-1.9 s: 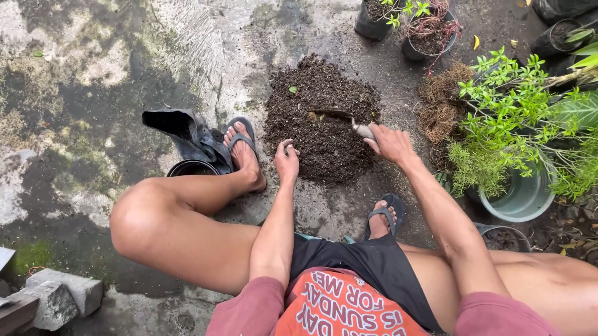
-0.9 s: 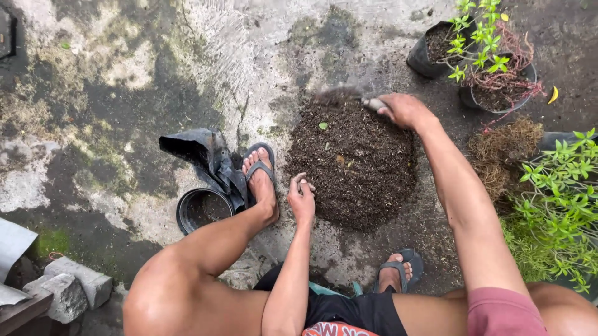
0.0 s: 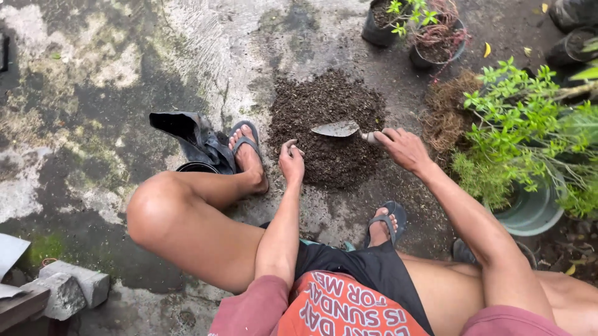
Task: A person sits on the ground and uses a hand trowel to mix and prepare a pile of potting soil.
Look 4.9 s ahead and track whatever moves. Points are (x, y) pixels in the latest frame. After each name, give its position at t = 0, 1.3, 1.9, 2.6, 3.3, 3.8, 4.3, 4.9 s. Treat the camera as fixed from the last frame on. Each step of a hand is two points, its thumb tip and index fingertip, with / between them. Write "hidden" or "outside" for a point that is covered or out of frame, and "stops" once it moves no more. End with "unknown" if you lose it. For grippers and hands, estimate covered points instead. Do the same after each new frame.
metal hand trowel with gray handle: (353, 132) (355, 118) (346, 133) (361, 139) (351, 119) (356, 132) (363, 128) (337, 143)
right hand: (383, 143)/(377, 133) (366, 147)/(376, 138) (357, 163)/(363, 147) (381, 156)/(385, 144) (361, 132)/(361, 130) (369, 151)/(365, 137) (375, 145)/(372, 134) (340, 164)/(340, 153)

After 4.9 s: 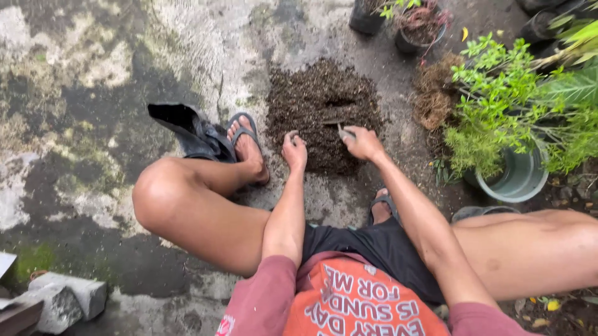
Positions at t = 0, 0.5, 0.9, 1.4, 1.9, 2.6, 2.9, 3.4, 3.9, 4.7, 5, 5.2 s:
metal hand trowel with gray handle: (338, 124) (351, 123) (348, 129) (347, 127) (339, 131) (339, 111) (326, 123) (344, 98) (334, 122) (339, 135) (342, 122) (367, 126)
left hand: (298, 141)/(300, 136) (297, 141)/(300, 136) (295, 142)/(297, 137) (292, 141)/(294, 137) (293, 144)/(295, 139) (293, 146)/(290, 142) stops
right hand: (342, 144)/(341, 134) (362, 132)/(362, 129) (360, 139)/(357, 135) (362, 135)/(359, 134) (345, 142)/(347, 140) (352, 123)/(352, 114) (333, 140)/(335, 131) (355, 105)/(357, 103) (342, 135)/(344, 130) (350, 141)/(348, 139) (354, 131)/(352, 128) (382, 132)/(383, 128)

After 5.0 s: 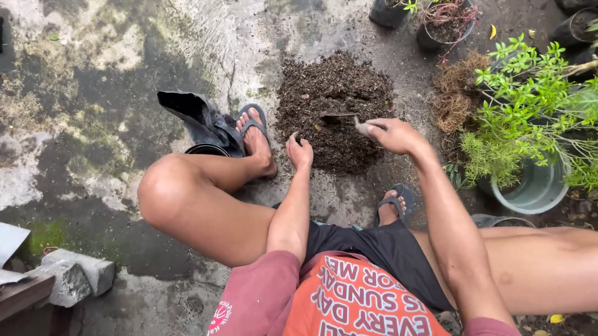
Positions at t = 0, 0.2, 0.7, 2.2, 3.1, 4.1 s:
metal hand trowel with gray handle: (354, 119) (380, 123) (354, 129) (361, 128) (368, 112) (361, 112)
right hand: (367, 129)/(365, 125) (396, 132)/(397, 127) (367, 138)/(365, 135) (375, 137)/(374, 130) (382, 120)/(385, 113) (386, 121)/(382, 134)

